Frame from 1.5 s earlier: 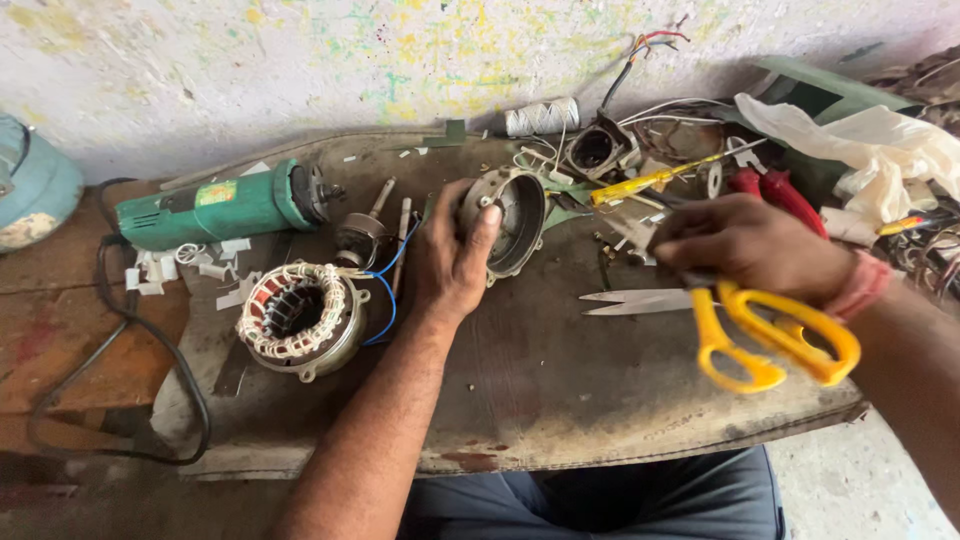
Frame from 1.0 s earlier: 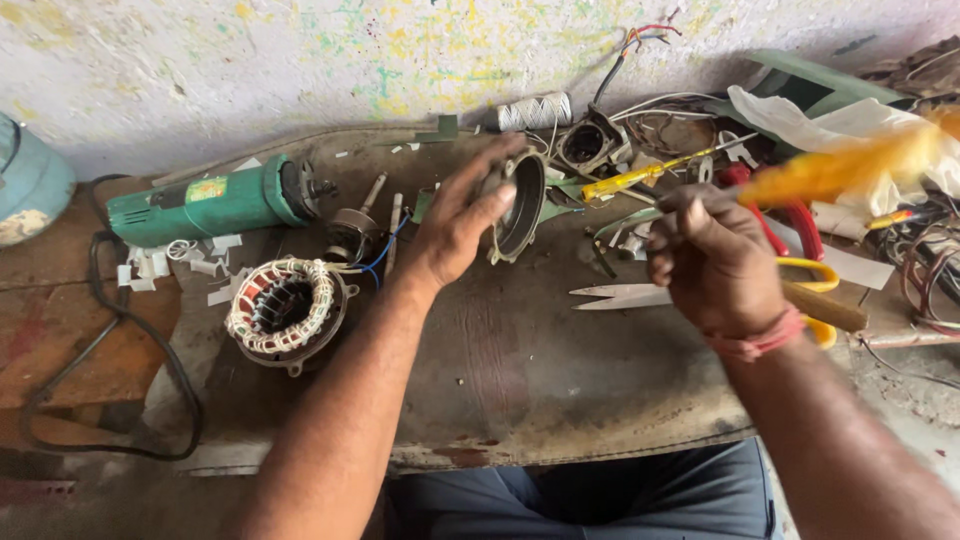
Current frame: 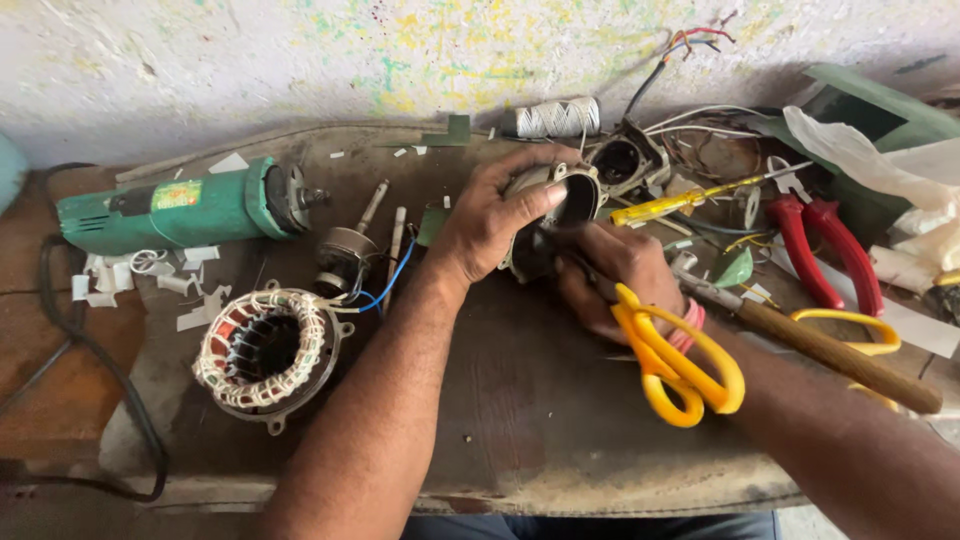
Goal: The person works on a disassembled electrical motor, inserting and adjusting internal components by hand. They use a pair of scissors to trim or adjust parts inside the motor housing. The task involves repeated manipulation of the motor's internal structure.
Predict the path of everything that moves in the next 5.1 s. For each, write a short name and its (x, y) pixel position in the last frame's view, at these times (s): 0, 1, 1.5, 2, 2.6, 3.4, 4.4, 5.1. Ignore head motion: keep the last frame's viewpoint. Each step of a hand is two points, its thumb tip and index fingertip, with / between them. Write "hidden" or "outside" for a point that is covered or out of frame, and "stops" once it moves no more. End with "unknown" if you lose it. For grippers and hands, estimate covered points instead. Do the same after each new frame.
round metal motor end cover: (552, 219) (552, 221) (550, 221) (553, 226) (558, 236) (530, 194) (551, 197) (542, 204)
yellow-handled scissors: (629, 307) (626, 313) (634, 321) (643, 306) (886, 246) (852, 252) (700, 292) (887, 241)
left hand: (558, 194)/(575, 164) (552, 199)/(568, 165) (550, 198)/(567, 161) (551, 202)/(570, 164) (542, 211)/(585, 172) (532, 164)/(463, 170) (565, 165)/(530, 160) (521, 162)/(517, 157)
right hand: (567, 267)/(556, 240) (571, 269)/(558, 238) (566, 279)/(552, 255) (581, 264)/(568, 233) (798, 180)/(743, 189) (737, 201)/(699, 201) (608, 248)/(596, 229) (819, 146)/(744, 171)

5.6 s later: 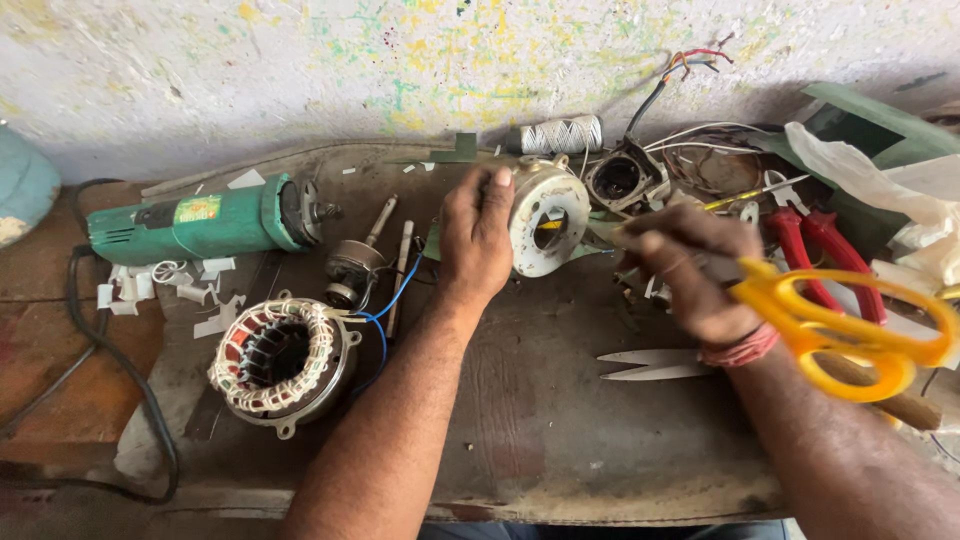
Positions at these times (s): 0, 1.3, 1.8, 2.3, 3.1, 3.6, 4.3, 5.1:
round metal motor end cover: (545, 219) (543, 220) (543, 222) (541, 221) (541, 236) (520, 205) (555, 218) (558, 223)
yellow-handled scissors: (759, 285) (656, 321) (654, 323) (652, 320) (752, 295) (749, 312) (670, 326) (673, 320)
left hand: (503, 172)/(516, 189) (501, 169)/(508, 184) (498, 170)/(509, 182) (496, 170)/(507, 186) (499, 199)/(527, 178) (466, 160)/(481, 168) (518, 168)/(516, 193) (519, 169)/(520, 189)
right hand: (655, 233)/(637, 228) (578, 271)/(576, 251) (578, 272)/(576, 251) (577, 272)/(575, 252) (685, 214)/(666, 205) (657, 245)/(638, 229) (595, 269)/(591, 247) (600, 263)/(596, 257)

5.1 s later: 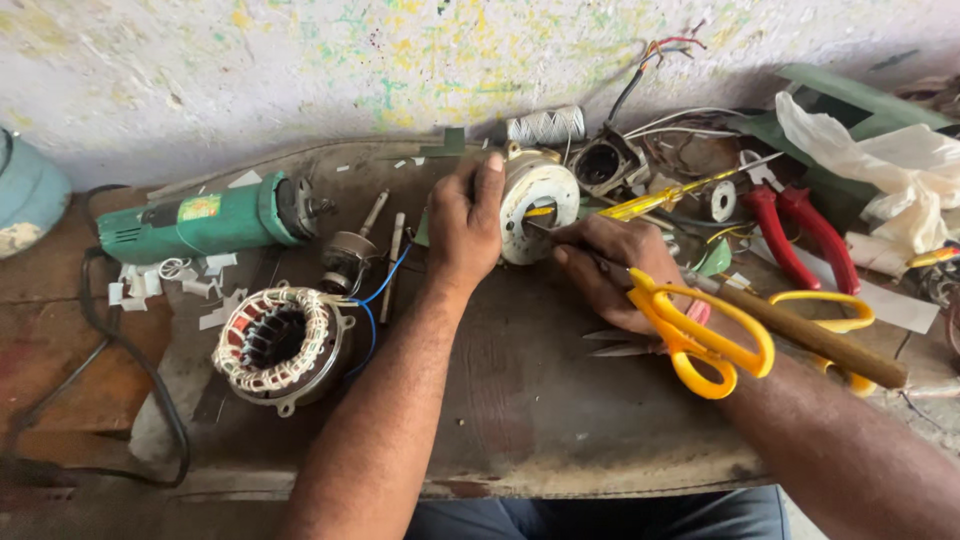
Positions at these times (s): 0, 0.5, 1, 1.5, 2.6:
round metal motor end cover: (535, 208) (537, 205) (556, 197) (561, 195) (517, 248)
yellow-handled scissors: (645, 293) (723, 269) (683, 275) (651, 289) (624, 247)
left hand: (496, 158)/(499, 179) (527, 197)/(522, 148) (538, 194)/(563, 153) (542, 189)/(565, 148) (510, 229)/(503, 194)
right hand: (575, 243)/(571, 238) (624, 213)/(609, 201) (588, 243)/(576, 229) (580, 248)/(575, 232) (639, 231)/(635, 147)

